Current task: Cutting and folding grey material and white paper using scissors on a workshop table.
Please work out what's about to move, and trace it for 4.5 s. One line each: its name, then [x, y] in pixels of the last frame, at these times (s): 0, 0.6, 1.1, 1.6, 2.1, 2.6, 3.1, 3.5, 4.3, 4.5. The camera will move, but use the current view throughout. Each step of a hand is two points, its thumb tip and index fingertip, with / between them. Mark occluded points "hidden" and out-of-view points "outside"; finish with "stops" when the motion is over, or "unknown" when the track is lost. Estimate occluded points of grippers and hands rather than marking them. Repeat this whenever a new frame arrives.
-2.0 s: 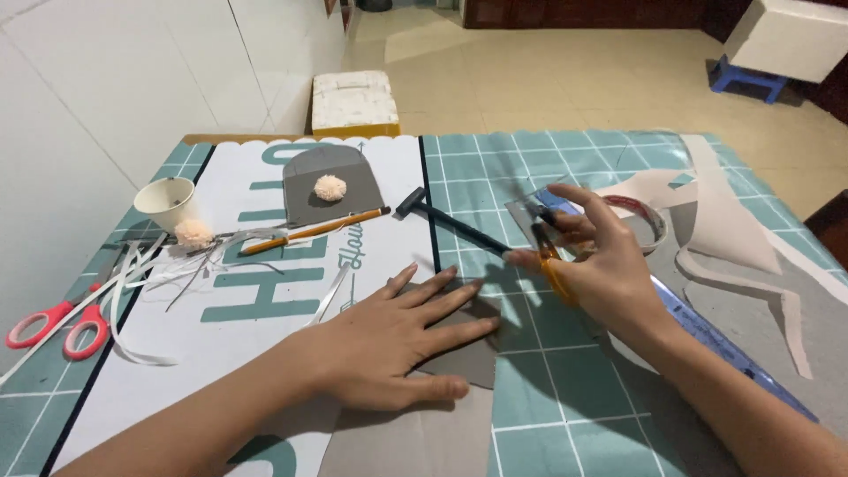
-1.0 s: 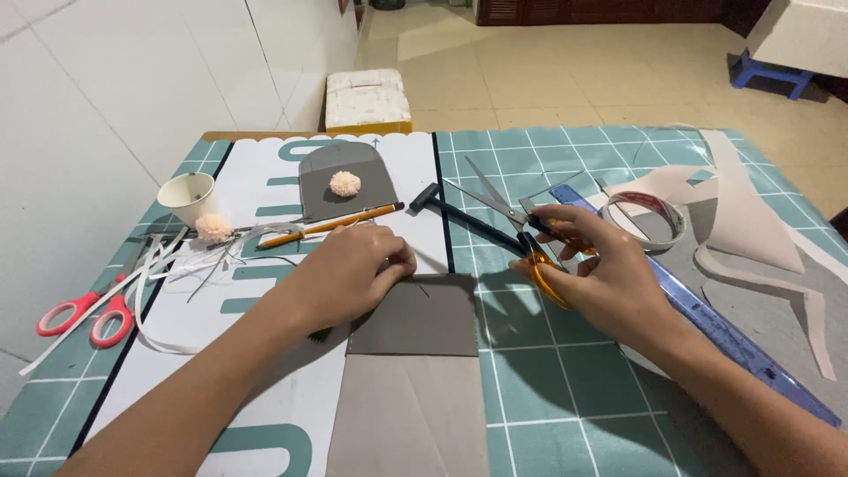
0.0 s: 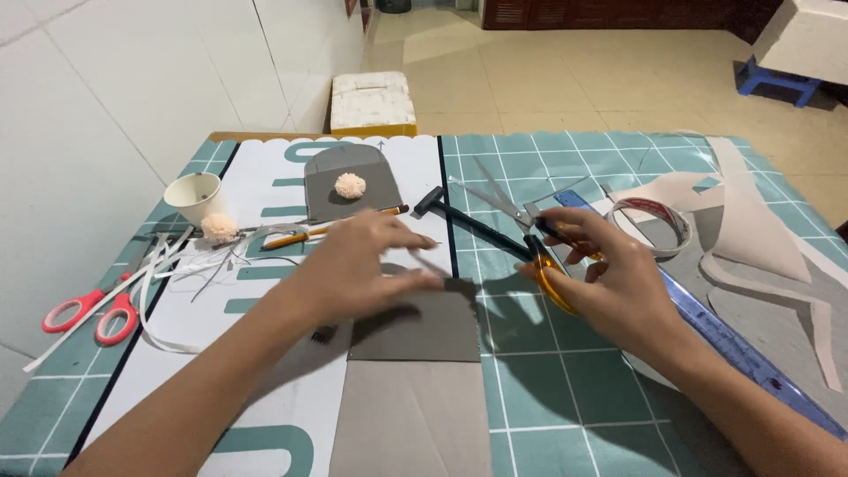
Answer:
orange-handled scissors: [537, 236] [592, 213] [577, 232] [607, 239] [590, 233] [534, 287] [547, 344] [547, 348] [547, 315] [552, 339]
rectangular grey material piece: [411, 376] [428, 181] [487, 283] [506, 259] [464, 291] [427, 249] [421, 247] [420, 249] [424, 251] [427, 255]
left hand: [440, 281]/[435, 252] [397, 209]/[410, 172] [481, 336]/[491, 229] [485, 308]/[483, 224] [459, 267]/[463, 247] [425, 228]/[395, 241] [422, 232]/[390, 245] [421, 231]/[374, 256] [423, 232]/[408, 232] [426, 234]/[404, 247]
right hand: [532, 275]/[538, 222] [605, 190]/[576, 212] [542, 266]/[527, 219] [563, 292]/[570, 217] [551, 270]/[544, 218] [517, 311]/[489, 279] [500, 315]/[479, 269] [504, 320]/[485, 261] [513, 314]/[480, 275] [510, 307]/[480, 268]

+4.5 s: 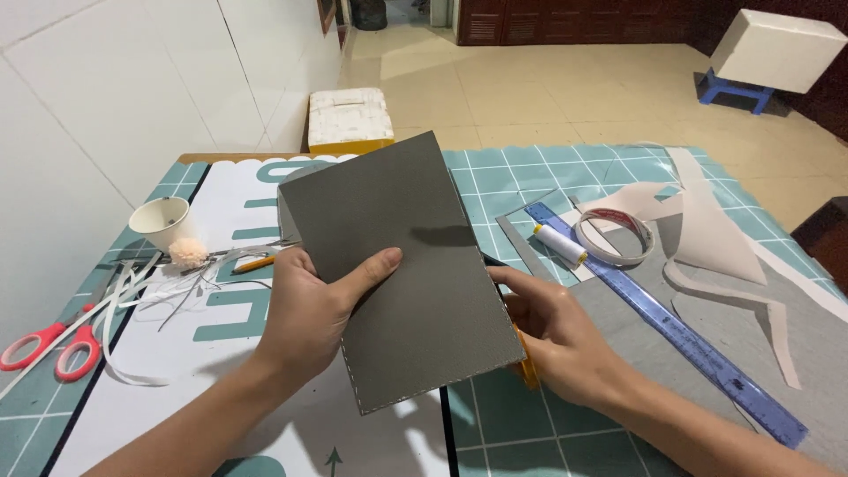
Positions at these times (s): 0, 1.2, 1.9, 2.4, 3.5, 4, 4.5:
orange-handled scissors: [522, 352] [516, 326] [517, 330] hidden [514, 314] [534, 248] [546, 242]
rectangular grey material piece: [399, 273] [402, 277] [416, 290] [418, 290] [429, 302] [420, 293] [467, 309]
left hand: [396, 253]/[375, 267] [400, 256]/[380, 276] [411, 267]/[408, 268] [410, 265]/[402, 271] [421, 278]/[420, 273] [415, 272]/[408, 275] [436, 348]/[485, 303]
right hand: [479, 323]/[451, 285] [484, 326]/[458, 294] [482, 318]/[460, 282] [484, 316]/[463, 274] [489, 311]/[468, 268] [511, 259]/[497, 245] [536, 256]/[497, 229]

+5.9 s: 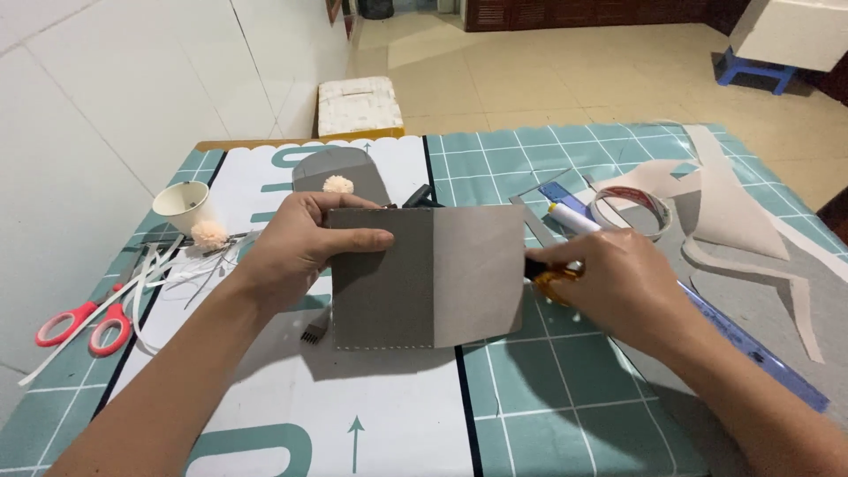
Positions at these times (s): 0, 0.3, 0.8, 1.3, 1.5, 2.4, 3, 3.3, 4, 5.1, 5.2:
orange-handled scissors: [541, 270] [562, 279] [626, 306] stops
rectangular grey material piece: [427, 277] [429, 245] [433, 257] [469, 277] [480, 300] [467, 277] [478, 277] [483, 279] [441, 286] [450, 297] [453, 294]
left hand: [390, 241]/[389, 220] [368, 196]/[382, 197] [398, 238]/[395, 186] [436, 299]/[463, 207] [479, 311]/[473, 202] [462, 254]/[458, 241] [436, 280]/[441, 260] [436, 283]/[443, 262] [400, 215]/[417, 231] [414, 229]/[424, 249] [415, 246]/[426, 259]
right hand: [562, 286]/[533, 259] [599, 298]/[556, 269] [554, 232]/[519, 222] [514, 247]/[487, 247] [523, 241]/[466, 250] [480, 284]/[457, 277] [501, 290]/[477, 257] [508, 292]/[482, 265] [467, 322]/[444, 295] [480, 295]/[457, 266] [486, 293]/[464, 266]

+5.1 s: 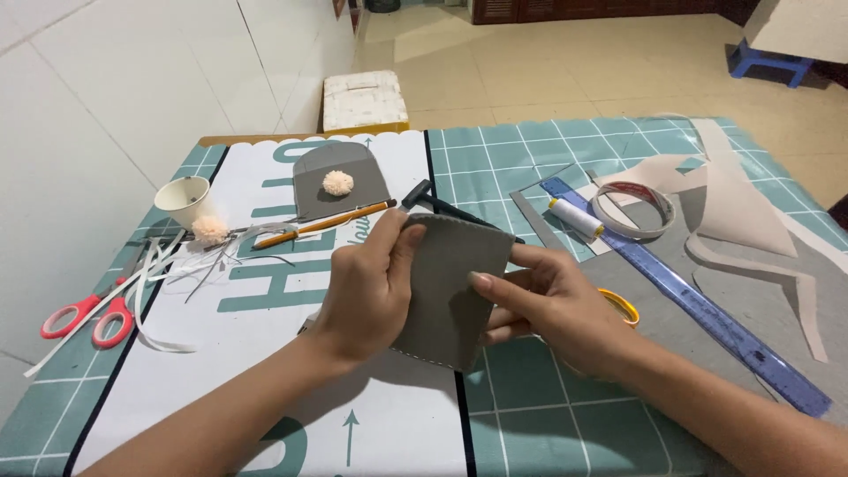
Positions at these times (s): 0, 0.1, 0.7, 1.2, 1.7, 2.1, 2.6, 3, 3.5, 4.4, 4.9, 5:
orange-handled scissors: [615, 307] [615, 307] [615, 307] [615, 307] [615, 307] [615, 307] [555, 300] [555, 272] [522, 236] [514, 249] [499, 263] [492, 287]
rectangular grey material piece: [448, 291] [451, 289] [478, 296] [472, 304] [480, 289] [439, 245] [381, 197] [376, 210] [432, 253] [425, 265] [354, 205] [347, 199]
left hand: [412, 223]/[422, 244] [412, 240]/[423, 253] [433, 312]/[434, 285] [429, 282]/[445, 264] [465, 287]/[470, 254] [441, 256]/[445, 254] [382, 205]/[384, 182] [376, 208]/[350, 134] [437, 255]/[426, 227] [448, 266]/[435, 234] [378, 202]/[367, 179] [372, 198]/[358, 174]
right hand: [479, 290]/[456, 260] [484, 288]/[463, 260] [509, 291]/[486, 271] [502, 302]/[486, 258] [508, 262]/[497, 260] [532, 249]/[522, 237] [598, 338]/[548, 279] [566, 303]/[548, 266] [490, 275]/[502, 237] [480, 288]/[499, 255] [487, 292]/[484, 288] [477, 315]/[476, 303]

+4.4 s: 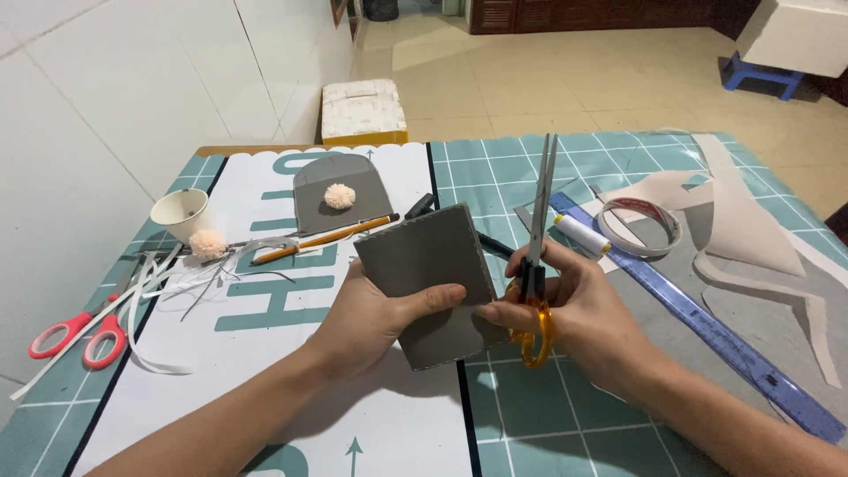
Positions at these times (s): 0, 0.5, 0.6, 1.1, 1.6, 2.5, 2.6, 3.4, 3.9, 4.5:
orange-handled scissors: [530, 278] [515, 293] [507, 317] [505, 320] [504, 321] [510, 314] [509, 312] [507, 319] stops
rectangular grey material piece: [431, 286] [359, 225] [352, 219] [365, 228] [366, 229] [363, 227] [363, 228] [390, 249] [391, 251] [395, 256]
left hand: [456, 289]/[440, 253] [384, 223]/[372, 198] [378, 219]/[363, 192] [393, 231]/[379, 204] [397, 232]/[381, 202] [392, 234]/[382, 195] [392, 234]/[383, 194] [414, 244]/[405, 217] [414, 244]/[406, 217] [418, 241]/[407, 225]
right hand: [488, 310]/[507, 276] [496, 316]/[491, 309] [486, 340]/[483, 324] [473, 349]/[481, 324] [475, 351]/[480, 321] [473, 352]/[491, 317] [474, 349]/[493, 319] [472, 346]/[493, 334] [471, 342]/[501, 335] [469, 337]/[492, 334]

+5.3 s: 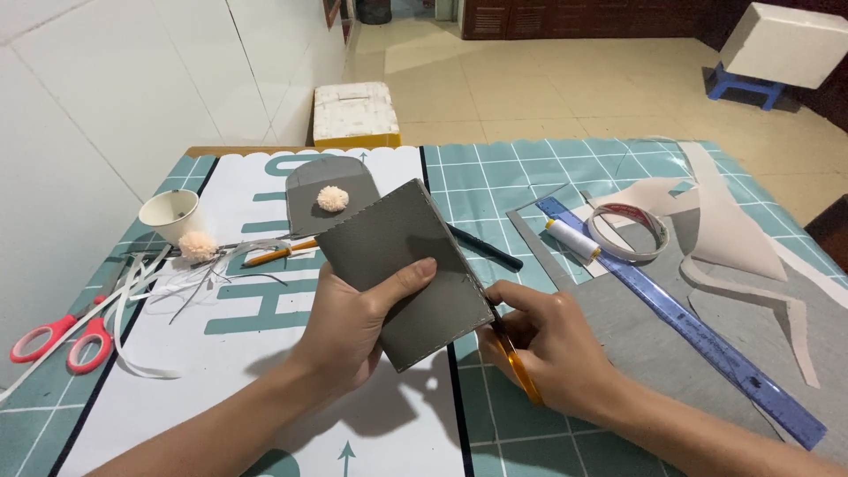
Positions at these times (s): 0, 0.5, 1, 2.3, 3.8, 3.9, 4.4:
rectangular grey material piece: [405, 274] [403, 273] [419, 292] [429, 301] [433, 309] [433, 312] [436, 316]
left hand: [432, 263]/[427, 245] [423, 252]/[417, 234] [444, 269]/[436, 257] [452, 276]/[449, 262] [456, 285]/[455, 268] [456, 286]/[455, 268] [461, 292]/[462, 277]
right hand: [476, 332]/[477, 327] [471, 335]/[476, 331] [464, 343]/[471, 325] [472, 336]/[471, 324] [464, 337]/[466, 314] [465, 337]/[463, 310] [460, 324]/[460, 318]

